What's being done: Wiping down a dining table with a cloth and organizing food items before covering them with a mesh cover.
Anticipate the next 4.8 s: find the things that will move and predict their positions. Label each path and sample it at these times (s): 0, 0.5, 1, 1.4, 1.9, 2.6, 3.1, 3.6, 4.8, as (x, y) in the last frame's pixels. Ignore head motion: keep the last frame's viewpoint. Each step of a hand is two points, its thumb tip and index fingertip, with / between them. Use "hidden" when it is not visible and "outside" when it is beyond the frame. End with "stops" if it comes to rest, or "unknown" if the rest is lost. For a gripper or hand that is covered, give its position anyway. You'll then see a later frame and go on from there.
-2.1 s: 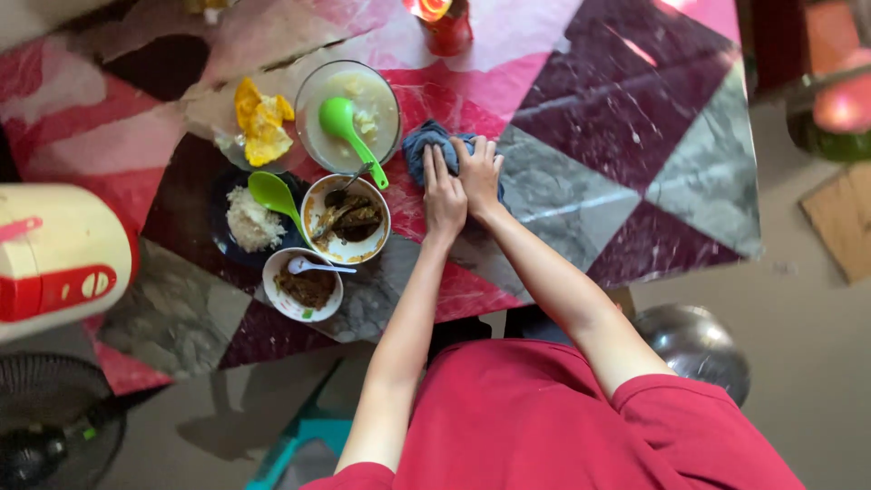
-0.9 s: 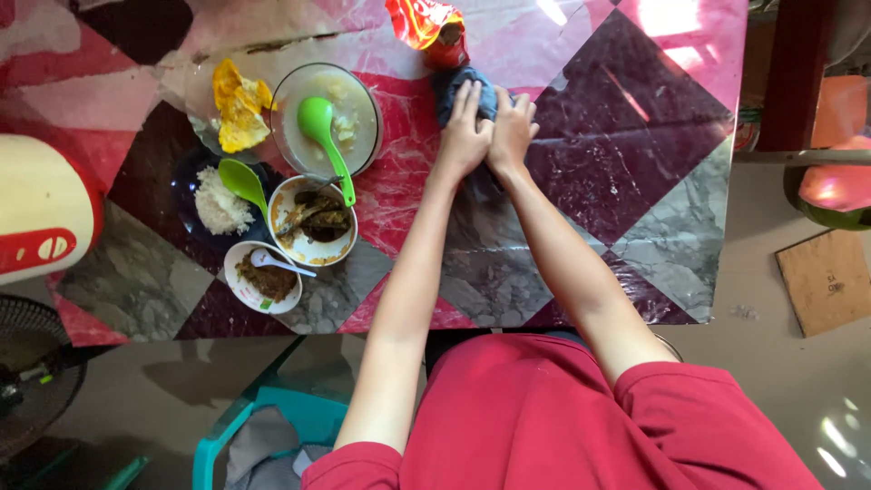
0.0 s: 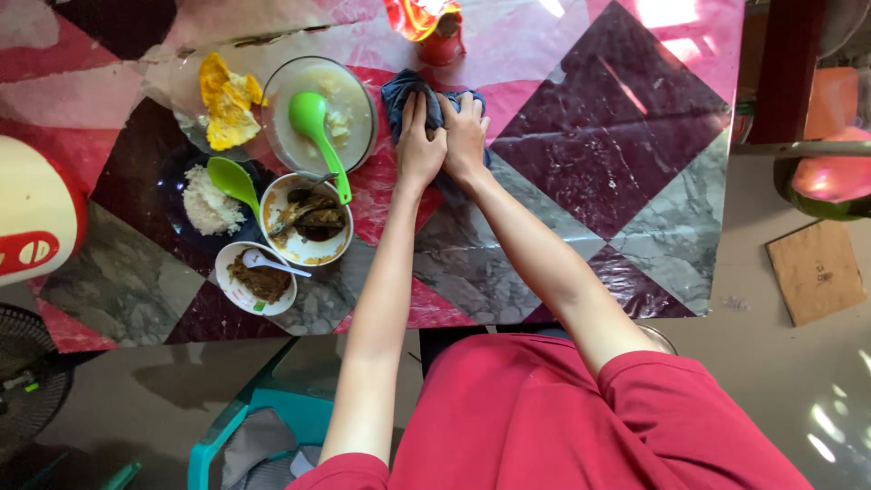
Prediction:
blue cloth: (430, 117) (577, 118) (747, 160) (627, 178) (764, 128) (509, 179) (477, 181) stops
left hand: (438, 126)/(421, 88) (594, 140)/(589, 99) (705, 160)/(732, 136) (604, 150)/(613, 135) (493, 191)/(499, 183) (389, 228)/(391, 221) (353, 301)/(356, 299) (314, 298)/(316, 279) (304, 302)/(307, 286)
right hand: (434, 125)/(436, 91) (586, 135)/(600, 111) (769, 169)/(823, 159) (608, 188)/(631, 155) (785, 144)/(819, 118) (479, 191)/(509, 159) (378, 203)/(385, 212) (309, 215)/(310, 213) (321, 222)/(328, 220)

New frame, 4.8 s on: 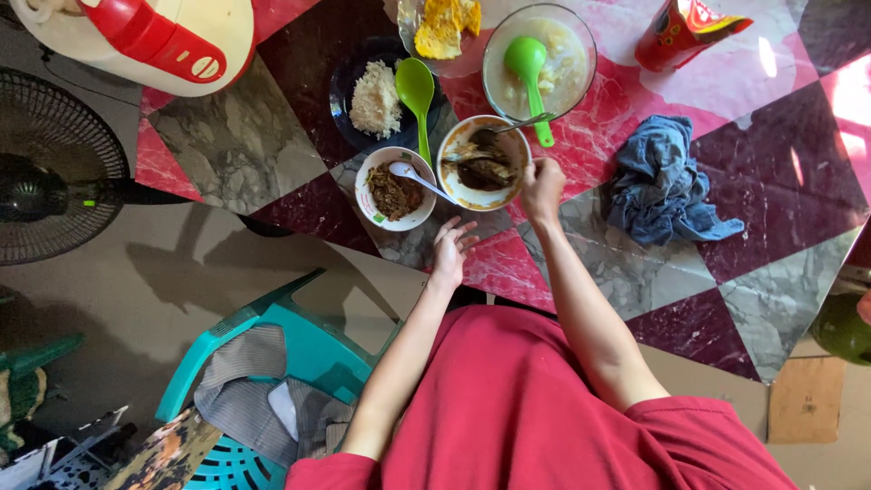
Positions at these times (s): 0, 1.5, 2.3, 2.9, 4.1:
blue cloth: (663, 184) (663, 184) (699, 192) (709, 285) (738, 276)
white bowl of fish with metal spoon: (485, 163) (584, 193) (610, 197) (610, 197) (702, 198)
left hand: (457, 229)/(459, 217) (526, 208)/(535, 196) (552, 207)/(556, 198) (639, 257)/(645, 257) (647, 183)/(651, 178)
right hand: (531, 162)/(532, 163) (635, 201)/(633, 200) (690, 211)/(729, 185) (705, 302)/(735, 300) (767, 200)/(757, 204)

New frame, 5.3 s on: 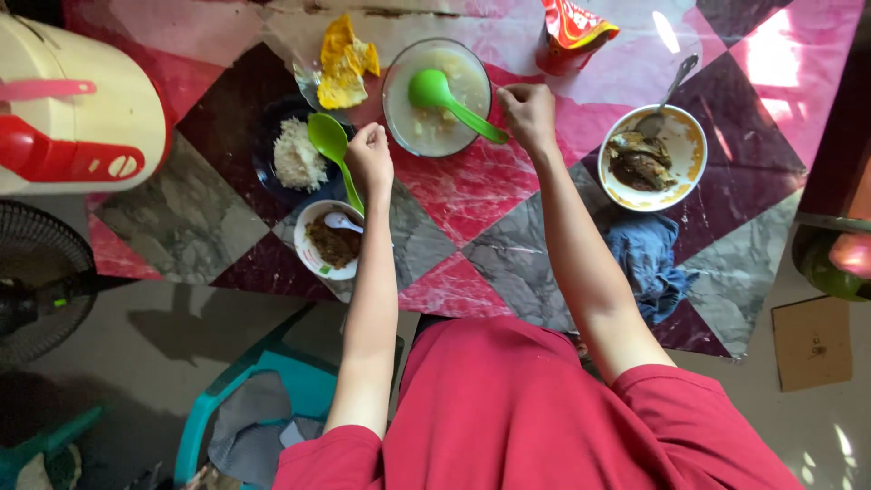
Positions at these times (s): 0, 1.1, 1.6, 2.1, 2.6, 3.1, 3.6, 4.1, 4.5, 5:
glass bowl of soup with green ladle: (437, 97) (437, 97) (437, 97) (437, 97) (437, 97) (435, 99) (456, 104) (536, 115) (563, 120) (566, 118)
red snack packet: (572, 37) (563, 28) (542, 16) outside outside stops
left hand: (378, 127)/(374, 123) (435, 56)/(436, 44) (441, 33)/(442, 17) (399, 59)/(397, 43) (372, 95)/(369, 87) (377, 114)/(386, 112) (389, 117)/(405, 118) (469, 119)/(479, 124) (492, 121)/(502, 126) (513, 105)/(513, 86)
right hand: (500, 88)/(499, 92) (579, 41)/(591, 18) outside outside outside (494, 72)/(485, 90) (520, 74)/(501, 91) (600, 91)/(579, 123) (631, 107)/(620, 120) (626, 251)/(693, 234)

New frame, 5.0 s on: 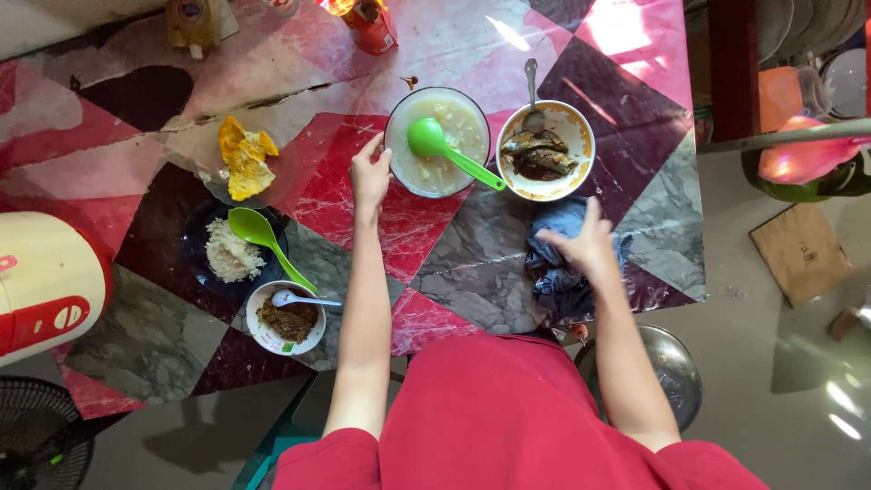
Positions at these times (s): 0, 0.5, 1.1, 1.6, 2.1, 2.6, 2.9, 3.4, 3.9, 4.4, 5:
blue cloth: (572, 256) (598, 230) (628, 87) (551, 41) (532, 41) (515, 39) (504, 42) (458, 54) (394, 102) (372, 186) (439, 247)
glass bowl of soup with green ladle: (437, 142) (436, 152) (441, 179) (451, 169) stops
left hand: (388, 148)/(383, 131) (390, 162)/(387, 138) (394, 182)/(389, 159) (355, 152)/(353, 140) (351, 123)/(348, 109) (340, 131)/(337, 118) (332, 139)/(329, 127) (312, 168)/(308, 156) (287, 211)/(286, 199) (306, 227)/(308, 211) (427, 268)/(420, 243)
right hand: (541, 235)/(596, 197) (601, 211)/(640, 182) (620, 58)/(639, 7) (494, 35)/outside (469, 54)/(454, 12) (444, 49)/(425, 17) (434, 60)/(416, 25) (383, 107)/(355, 92) (348, 193)/(340, 195) (373, 295)/(371, 290) (470, 341)/(463, 332)

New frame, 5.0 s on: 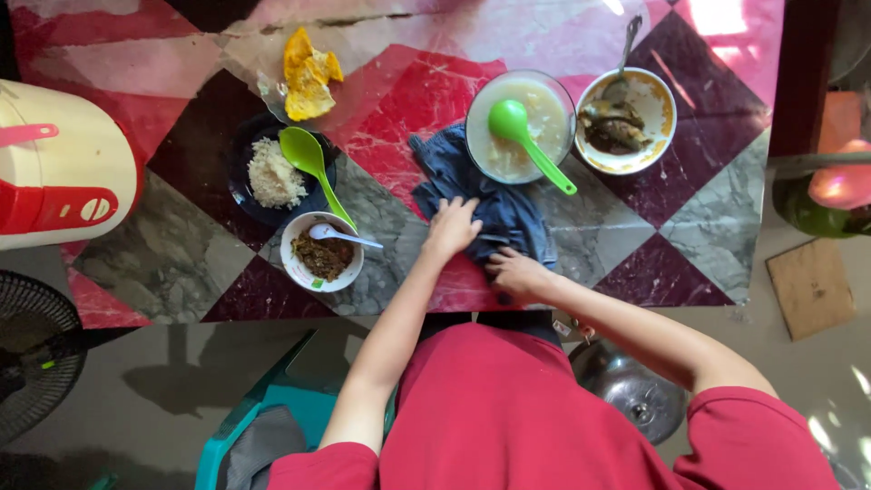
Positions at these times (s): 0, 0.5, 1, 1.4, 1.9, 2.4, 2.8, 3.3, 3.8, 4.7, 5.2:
blue cloth: (487, 211) (566, 235) stops
white bowl of fish with metal spoon: (625, 121) (625, 121) (625, 121) (625, 121) (625, 121) (625, 121) (631, 117) (646, 110) (654, 109) (622, 102) (622, 102)
glass bowl of soup with green ladle: (520, 127) (520, 127) (520, 127) (520, 127) (520, 127) (527, 132) (520, 129) (541, 120) (549, 109) (522, 105) (522, 105)
left hand: (478, 225)/(474, 199) (539, 252)/(539, 227) (474, 201)/(471, 195) (432, 215)/(429, 207) (486, 169)/(488, 161) (495, 151)/(484, 129) (488, 163)/(474, 137) (504, 153)/(492, 131) (503, 145)/(491, 121) (263, 136)/(262, 127) (255, 125)/(255, 115)
right hand: (510, 306)/(503, 297) (585, 305)/(570, 295) (548, 271)/(538, 253) (486, 250)/(481, 245) (610, 206)/(592, 213) (656, 169)/(643, 163) (660, 156)/(648, 150) (667, 152)/(659, 144) (680, 151)/(665, 147) (352, 101)/(348, 107) (340, 95)/(336, 105)

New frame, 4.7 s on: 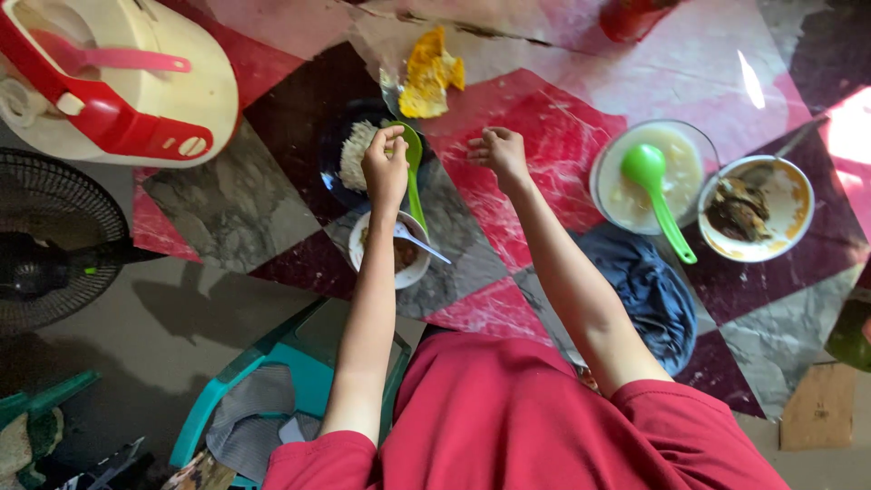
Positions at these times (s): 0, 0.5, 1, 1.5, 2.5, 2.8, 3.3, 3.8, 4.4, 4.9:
blue cloth: (642, 293) (642, 293) (642, 293) (642, 293) (584, 289) (548, 282) (541, 289) (530, 273) stops
glass plate with fried egg: (429, 75) (458, 78) (577, 111) (688, 171) (724, 323) (688, 321) (656, 294) (654, 274) (605, 275) (605, 275)
left hand: (402, 139)/(403, 130) (396, 124)/(398, 114) (491, 127)/(497, 118) (625, 187)/(632, 180) (582, 323)/(584, 317) (518, 305)/(523, 297) (556, 332)/(561, 307) (526, 334)/(525, 313) (338, 299)/(337, 296) (313, 251)/(313, 244)
right hand: (487, 126)/(479, 129) (479, 117)/(471, 125) (601, 167)/(590, 168) (710, 245)/(693, 240) (710, 386)/(698, 374) (677, 379)/(666, 372) (656, 345)/(646, 345) (653, 321)/(646, 319) (527, 292)/(522, 293) (398, 227)/(397, 228)

